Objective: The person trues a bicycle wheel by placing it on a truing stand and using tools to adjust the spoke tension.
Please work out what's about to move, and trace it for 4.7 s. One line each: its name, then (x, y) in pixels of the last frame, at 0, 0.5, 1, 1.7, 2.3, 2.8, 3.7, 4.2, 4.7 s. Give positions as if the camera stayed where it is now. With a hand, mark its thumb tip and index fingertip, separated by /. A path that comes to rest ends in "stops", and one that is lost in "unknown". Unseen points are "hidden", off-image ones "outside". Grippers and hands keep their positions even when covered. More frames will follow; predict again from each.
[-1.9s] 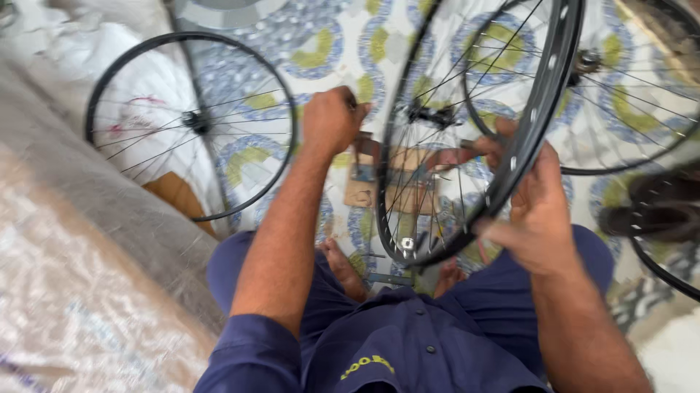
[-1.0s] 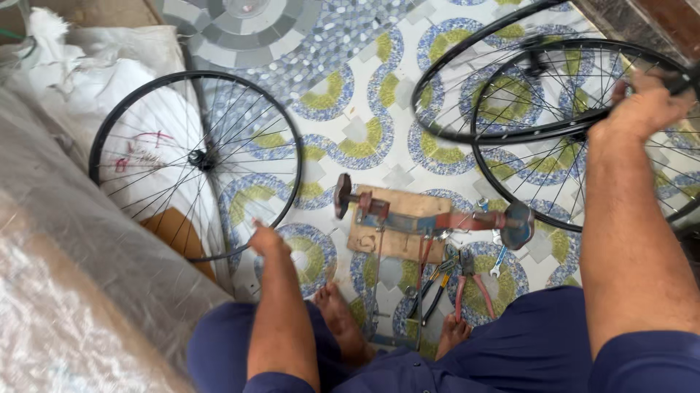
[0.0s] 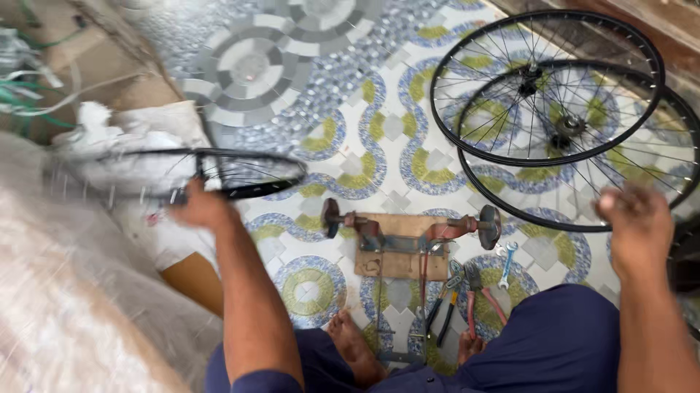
black spoked bicycle wheel: (186, 175) (127, 166) (539, 168) (457, 220) (445, 218) (424, 223) (405, 221) (406, 224) (410, 227)
left hand: (197, 179)/(179, 184) (134, 183)/(113, 172) outside (358, 237)/(347, 220) (378, 212)/(372, 201) (380, 221)/(375, 211) (385, 224)/(378, 213) (413, 210)/(382, 169) (398, 211)/(389, 201)
right hand: (608, 202)/(629, 188) (528, 274)/(551, 237) (464, 45)/(455, 34) (436, 211)/(437, 206) (424, 209)/(430, 221) (426, 222)/(428, 218) (415, 223)/(421, 215) (410, 227)/(413, 214) (461, 257)/(471, 228)

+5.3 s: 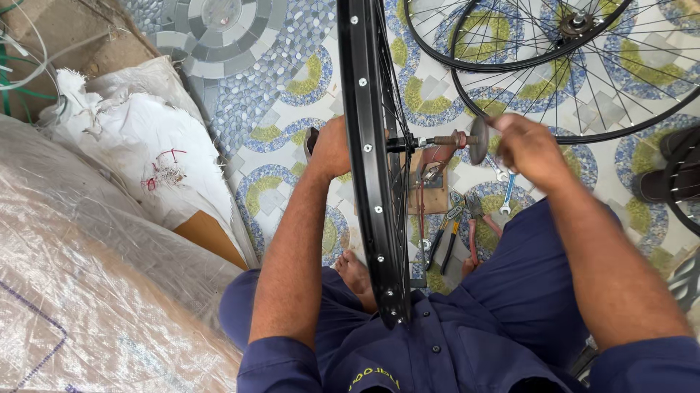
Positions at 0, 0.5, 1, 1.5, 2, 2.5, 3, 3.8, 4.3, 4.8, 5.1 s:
left hand: (382, 137)/(373, 131) (375, 139)/(368, 123) (375, 129)/(350, 104) (348, 124)/(332, 126) (337, 121)/(325, 114) (344, 127)/(327, 115) (346, 109)/(328, 102) (346, 123)/(327, 110) (347, 122)/(335, 115) (353, 114)/(337, 106) (349, 121)/(333, 110)
right hand: (495, 135)/(487, 121) (498, 117)/(486, 119) (444, 135)/(452, 112) (444, 126)/(464, 115) (424, 127)/(450, 113) (430, 123)/(450, 115) (432, 121)/(448, 114) (452, 115)/(459, 107) (434, 140)/(460, 111) (464, 111)/(471, 104) (444, 111)/(448, 103)

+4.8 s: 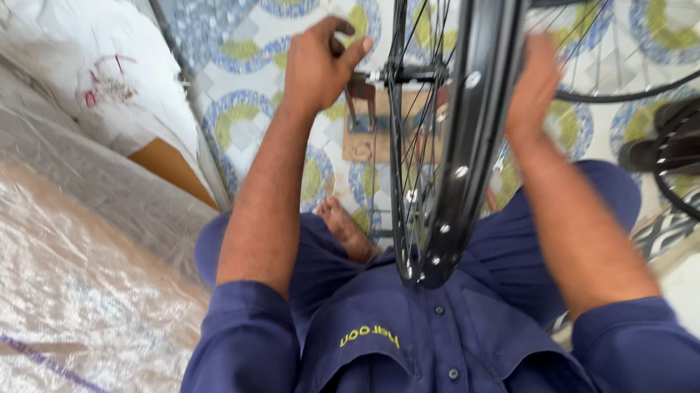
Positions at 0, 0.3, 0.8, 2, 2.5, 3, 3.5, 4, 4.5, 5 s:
black spoked bicycle wheel: (443, 87) (443, 87) (443, 87) (443, 87) (432, 78) (433, 75) (429, 74) (431, 72) stops
left hand: (367, 44)/(348, 32) (364, 50)/(345, 35) (369, 87)/(358, 57) (372, 91)/(361, 45) (373, 99)/(367, 66) (374, 88)/(364, 72) (374, 87)/(370, 67) (372, 81)/(367, 56) (368, 90)/(364, 61) (368, 85)/(368, 62)
right hand: (499, 53)/(506, 47) (472, 53)/(476, 45) (450, 78)/(462, 59) (450, 87)/(470, 76) (450, 87)/(463, 76) (447, 81)/(466, 78) (446, 79)/(464, 77) (441, 81)/(468, 78) (443, 74)/(462, 46) (447, 79)/(465, 76)

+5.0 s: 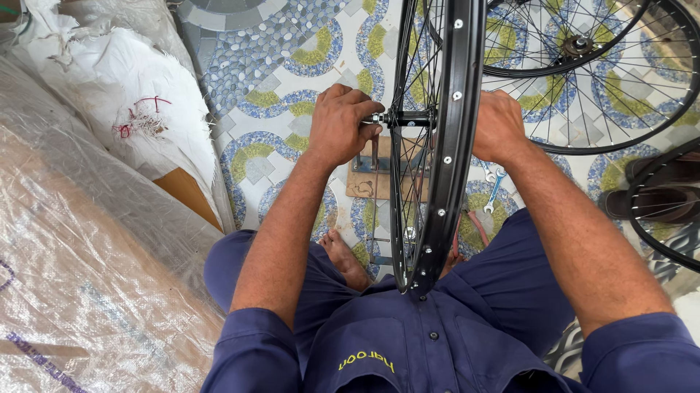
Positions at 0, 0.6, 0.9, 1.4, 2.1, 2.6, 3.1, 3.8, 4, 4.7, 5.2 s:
black spoked bicycle wheel: (434, 119) (434, 125) (429, 132) (397, 128) (376, 121) (424, 132) stops
yellow and black handled pliers: hidden hidden hidden (444, 224) (424, 238) (531, 211) (324, 237) (356, 259) (356, 265) (360, 237) (368, 193)
pink handled pliers: (469, 221) (469, 221) (469, 221) (469, 221) (469, 221) (469, 221) (469, 221) (462, 221) (461, 219) (465, 225) (486, 197)
left hand: (378, 129)/(379, 110) (397, 207)/(383, 185) (412, 241)/(395, 197) (387, 242)/(375, 202) (335, 266)/(334, 253) (418, 341)/(406, 320) (372, 312)/(316, 268) (381, 230)/(380, 208) (385, 230)/(379, 198) (386, 220)/(389, 196) (381, 222)/(375, 209)
right hand: (446, 128)/(463, 127) (453, 124)/(463, 126) (450, 124)/(468, 126) (503, 112)/(512, 99) (424, 216)/(447, 215) (532, 185)/(520, 176) (588, 224)/(527, 174) (453, 215)/(480, 200) (454, 217)/(479, 200) (456, 215)/(465, 220) (483, 189)/(482, 190)

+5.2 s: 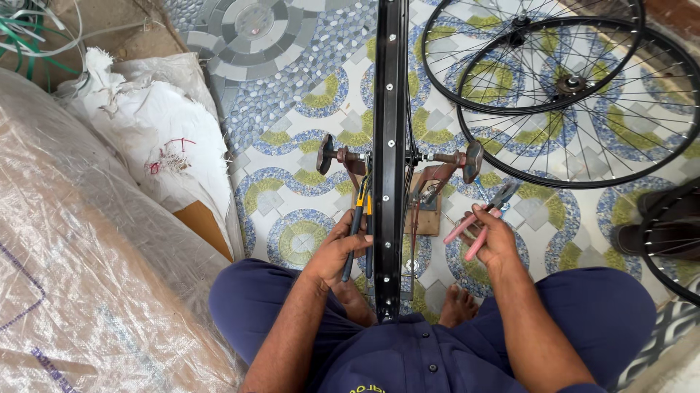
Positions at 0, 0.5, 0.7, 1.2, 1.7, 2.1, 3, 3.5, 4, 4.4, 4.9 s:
pink handled pliers: (483, 218) (455, 251) (438, 241) (418, 203) (419, 200) (423, 201) (436, 215) (432, 212) (416, 214) (417, 213) (429, 221)
left hand: (369, 240)/(364, 228) (361, 236)/(362, 220) (361, 234)/(363, 220) (362, 236)/(367, 222) (364, 236)/(368, 219) (359, 235)/(360, 193) (361, 233)/(358, 190) (362, 229)/(360, 194) (375, 221)/(366, 199) (378, 232)/(368, 195) (383, 221)/(368, 201)
right hand: (478, 210)/(477, 211) (440, 266)/(439, 255) (430, 265)/(423, 243) (408, 223)/(406, 207) (406, 210)/(407, 202) (410, 203)/(417, 191) (417, 199)/(414, 200) (415, 195)/(410, 197) (414, 201)/(417, 207) (413, 205)/(419, 205) (412, 207)/(413, 211)

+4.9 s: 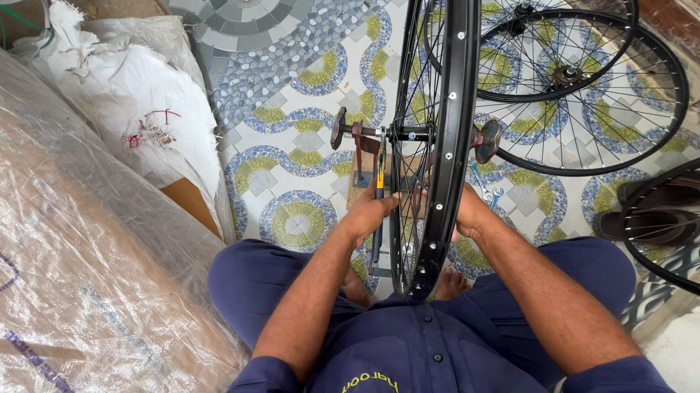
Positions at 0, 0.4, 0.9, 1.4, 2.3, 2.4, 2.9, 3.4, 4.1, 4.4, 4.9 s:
pink handled pliers: (446, 202) (439, 199) (449, 184) (444, 190) (443, 193) (440, 191) (440, 190) (487, 146) (478, 155) (480, 155) (442, 177)
left hand: (398, 201)/(379, 180) (395, 211)/(388, 177) (397, 211)/(380, 170) (397, 211)/(380, 170) (398, 211)/(383, 169) (398, 211)/(384, 170) (395, 215)/(385, 173) (396, 213)/(386, 170) stops
right hand: (427, 188)/(428, 192) (427, 191)/(427, 191) (441, 183)/(445, 201) (438, 191)/(438, 204) (446, 216)/(484, 181) (441, 209)/(484, 186) (442, 207)/(459, 191) (447, 182)/(481, 120) (473, 159)/(477, 153) (500, 143)/(467, 141) (471, 145)/(466, 141)

